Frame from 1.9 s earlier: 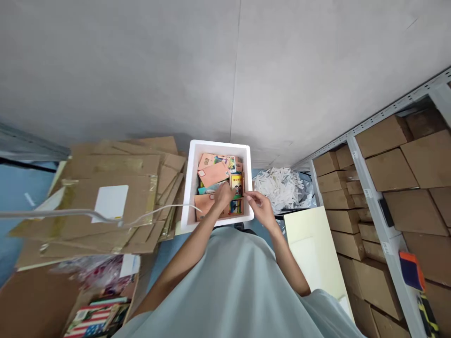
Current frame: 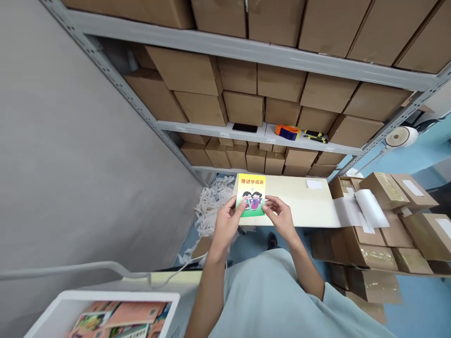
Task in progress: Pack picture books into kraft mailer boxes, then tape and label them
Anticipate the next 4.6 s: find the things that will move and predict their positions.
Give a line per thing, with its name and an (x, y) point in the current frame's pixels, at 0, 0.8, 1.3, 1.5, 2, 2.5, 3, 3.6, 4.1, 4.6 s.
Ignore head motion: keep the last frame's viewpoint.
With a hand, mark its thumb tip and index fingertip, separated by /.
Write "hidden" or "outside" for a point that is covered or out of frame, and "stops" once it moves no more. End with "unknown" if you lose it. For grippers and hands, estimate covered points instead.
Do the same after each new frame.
yellow and green picture book: (251, 195) (325, 108) (321, 114) (321, 114) (302, 122) (313, 111) (312, 117) (315, 116) (312, 119) (313, 108)
left hand: (249, 200)/(250, 196) (300, 130)/(292, 134) (295, 141)/(290, 140) (299, 151)/(296, 142) (280, 146)/(276, 149) (290, 147)/(290, 142) (284, 147)/(281, 151) (288, 150)/(286, 146) (282, 146)/(279, 150) (284, 143)/(281, 142)
right hand: (262, 206)/(263, 198) (311, 135)/(305, 134) (301, 139)/(297, 135) (299, 138)/(293, 135) (291, 138)/(283, 138) (290, 139)/(285, 137) (297, 139)/(290, 141) (289, 142)/(286, 139) (295, 139)/(289, 142) (289, 140)/(287, 135)

